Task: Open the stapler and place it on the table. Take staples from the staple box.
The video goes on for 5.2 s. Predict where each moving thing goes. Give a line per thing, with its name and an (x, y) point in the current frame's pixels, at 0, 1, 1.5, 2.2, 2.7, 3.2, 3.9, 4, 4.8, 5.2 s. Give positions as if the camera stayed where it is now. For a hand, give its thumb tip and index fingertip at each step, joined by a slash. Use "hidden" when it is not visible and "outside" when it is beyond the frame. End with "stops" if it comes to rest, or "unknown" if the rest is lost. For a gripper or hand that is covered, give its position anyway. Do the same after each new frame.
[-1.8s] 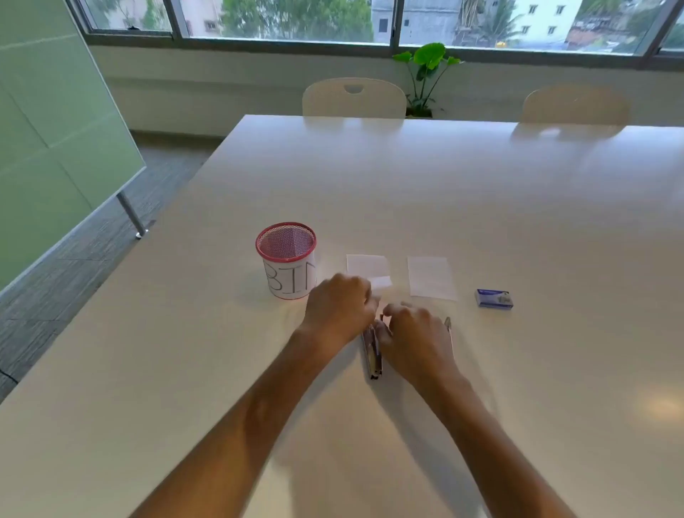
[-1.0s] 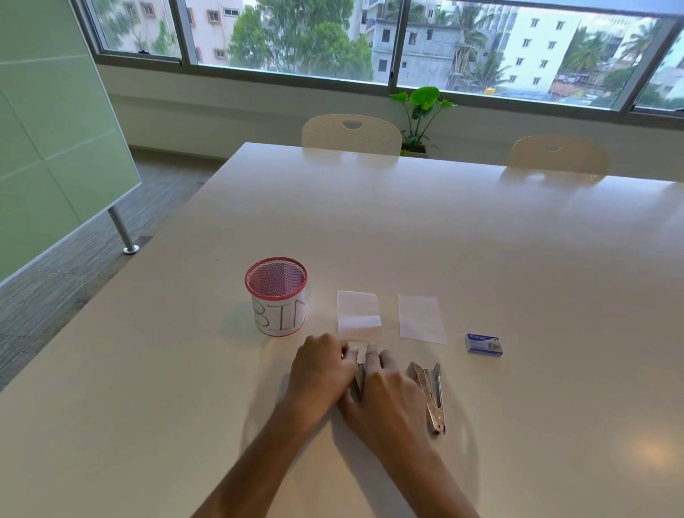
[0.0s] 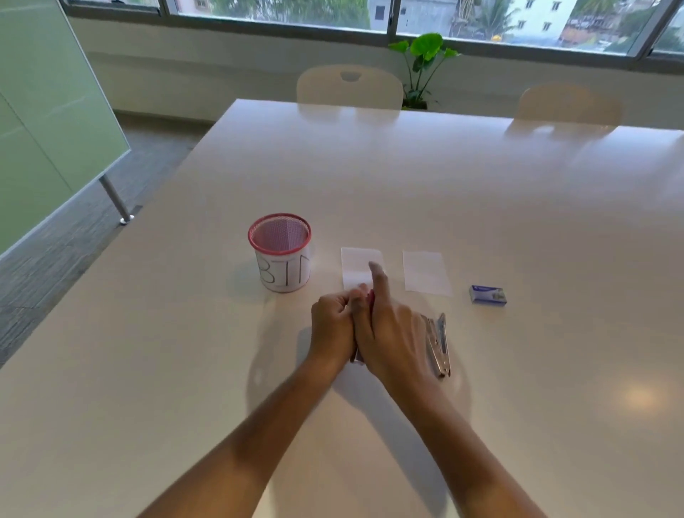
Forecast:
metal stapler with red tips: (360, 342) (360, 319) (351, 315) (366, 345) (375, 356) (368, 355) (368, 328) stops
left hand: (360, 282)/(377, 308) (325, 267)/(343, 285) (303, 268)/(323, 281) (337, 280)/(352, 297) (322, 277)/(342, 289) (347, 271)/(350, 291) (356, 277)/(356, 299) (360, 272)/(359, 294) (502, 294)/(482, 276) (481, 290)/(481, 287)
right hand: (361, 287)/(372, 257) (417, 298)/(409, 271) (394, 329)/(379, 316) (352, 350)/(358, 312) (364, 347)/(370, 306) (358, 346)/(368, 305) (462, 297)/(469, 273) (491, 296)/(497, 275) (514, 304)/(510, 278) (507, 308)/(496, 281)

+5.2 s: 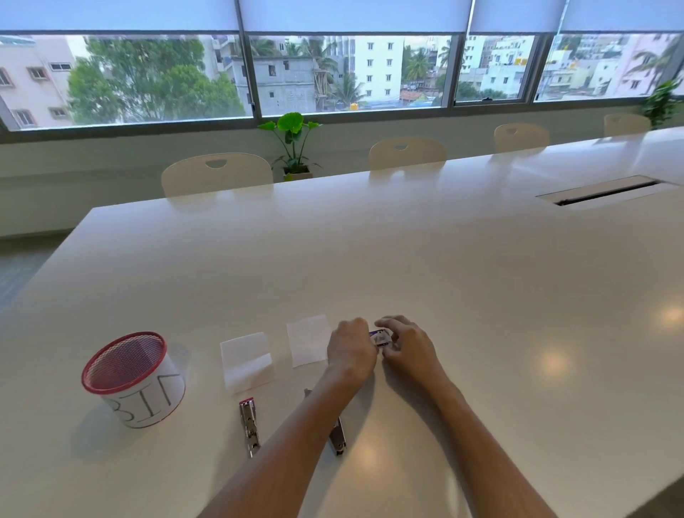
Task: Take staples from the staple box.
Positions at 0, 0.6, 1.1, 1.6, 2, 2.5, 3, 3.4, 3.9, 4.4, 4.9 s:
strip of staples: hidden hidden hidden hidden (404, 326) (406, 331) hidden hidden hidden (384, 353) (384, 353)
left hand: (362, 340)/(364, 336) (374, 344)/(367, 337) (374, 342)/(367, 336) (375, 344)/(368, 336) (375, 344)/(368, 337) (376, 344)/(368, 335) (377, 346)/(372, 335) (374, 346)/(372, 342) (375, 346)/(371, 339) (373, 345)/(370, 337) (373, 341)/(350, 314)
right hand: (390, 348)/(374, 325) (409, 340)/(392, 324) (391, 331)/(394, 335) (399, 331)/(398, 335) (405, 318)/(403, 324) (411, 319)/(407, 326) (397, 328)/(396, 333) (387, 334)/(388, 337) (392, 334)/(386, 335) (401, 336)/(381, 330) (384, 337)/(393, 342)

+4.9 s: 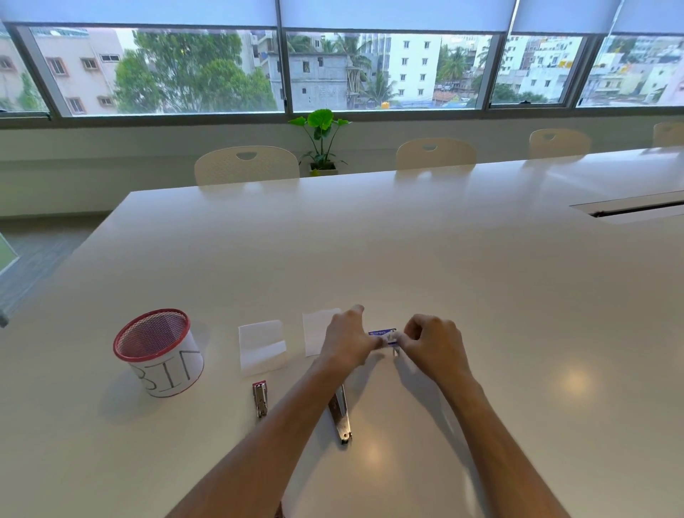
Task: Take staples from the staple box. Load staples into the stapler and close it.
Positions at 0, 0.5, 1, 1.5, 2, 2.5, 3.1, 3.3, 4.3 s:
metal stapler with red tips: (261, 402) (261, 402) (261, 402) (264, 463) (246, 453) (245, 435) (238, 441) (238, 445) (233, 448)
strip of staples: (395, 351) (374, 351) (349, 351) (322, 350) (266, 352) (264, 353) (256, 364) (253, 367) hidden
left hand: (386, 337)/(365, 309) (310, 326)/(299, 317) (266, 364)/(244, 386) (266, 389)/(247, 400) (276, 381)/(265, 393) (250, 369)/(263, 364) (252, 374)/(270, 382) (251, 378)/(273, 386) (259, 396)/(277, 381)
right hand: (397, 334)/(405, 341) (391, 351)/(405, 356) (396, 342)/(403, 357) (324, 355)/(324, 352) (271, 353)/(261, 352) (269, 357)/(263, 356) (258, 365)/(256, 358) (256, 374)/(250, 364) (254, 393)/(238, 387)

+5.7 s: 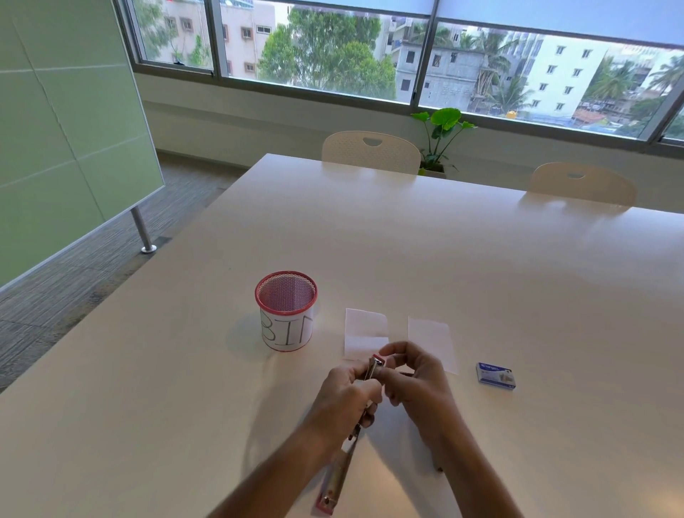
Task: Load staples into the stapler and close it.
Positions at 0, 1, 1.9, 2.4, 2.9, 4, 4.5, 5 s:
metal stapler with red tips: (352, 438) (354, 426) (364, 360) (360, 366) (363, 364) (360, 402) (357, 413) (353, 413)
left hand: (381, 396)/(401, 375) (370, 368)/(392, 359) (356, 335)/(373, 332) (356, 341)/(374, 340) (355, 341)/(374, 339) (348, 339)/(356, 336) (342, 342)/(350, 336) (341, 341)/(348, 336)
right hand: (374, 374)/(379, 361) (383, 360)/(373, 356) (350, 380)/(366, 326) (343, 383)/(360, 331) (349, 374)/(362, 333) (341, 381)/(353, 367) (338, 390)/(357, 395) (330, 389)/(354, 387)

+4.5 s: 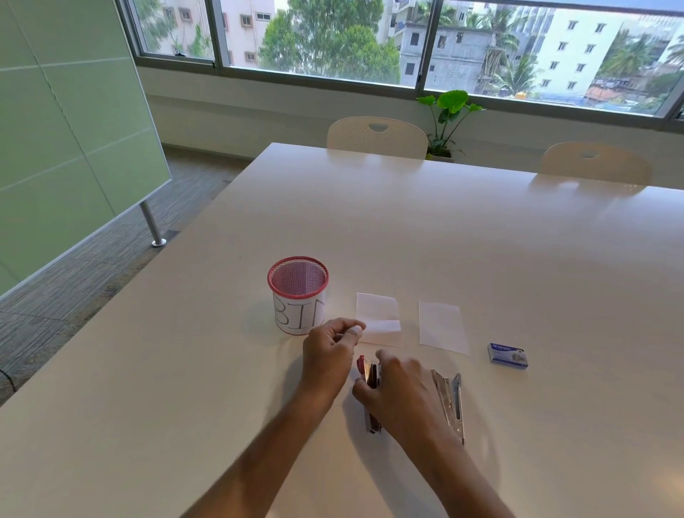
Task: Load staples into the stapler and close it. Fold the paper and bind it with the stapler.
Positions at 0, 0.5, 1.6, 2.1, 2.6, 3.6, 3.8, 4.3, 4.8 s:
creased white paper slip: (378, 317) (378, 317) (386, 304) (383, 295) (397, 265) (395, 263) (397, 272) (397, 271) (400, 281)
left hand: (354, 324)/(362, 319) (353, 323)/(360, 319) (377, 317)/(373, 287) (373, 313)/(369, 284) (367, 299)/(366, 292) (360, 296)/(363, 283) (363, 301)/(366, 292) (364, 295)/(366, 289) (358, 297)/(372, 290)
right hand: (352, 370)/(371, 374) (344, 369)/(367, 368) (379, 326)/(384, 288) (379, 322)/(381, 291) (382, 303)/(385, 270) (397, 290)/(389, 283) (400, 290)/(391, 286) (398, 293)/(391, 292) (410, 294)/(392, 291)

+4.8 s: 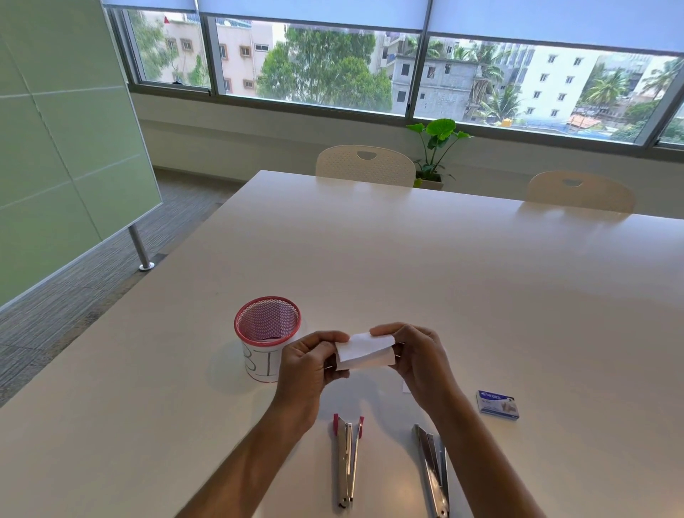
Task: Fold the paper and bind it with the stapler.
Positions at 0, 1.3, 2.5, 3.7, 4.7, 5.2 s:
metal stapler with red tips: (347, 459) (347, 459) (347, 459) (347, 459) (388, 395) (401, 348)
creased white paper slip: (364, 350) (362, 351) (361, 369) (358, 348) (358, 355) (364, 360)
left hand: (335, 343)/(349, 337) (344, 349)/(338, 322) (345, 348)/(346, 349) (344, 350)/(344, 358) (348, 355)/(348, 357) (351, 357)/(350, 362)
right hand: (390, 340)/(371, 337) (365, 349)/(362, 332) (373, 344)/(377, 354) (341, 404)/(383, 404) (368, 379)/(362, 375) (373, 344)/(378, 351)

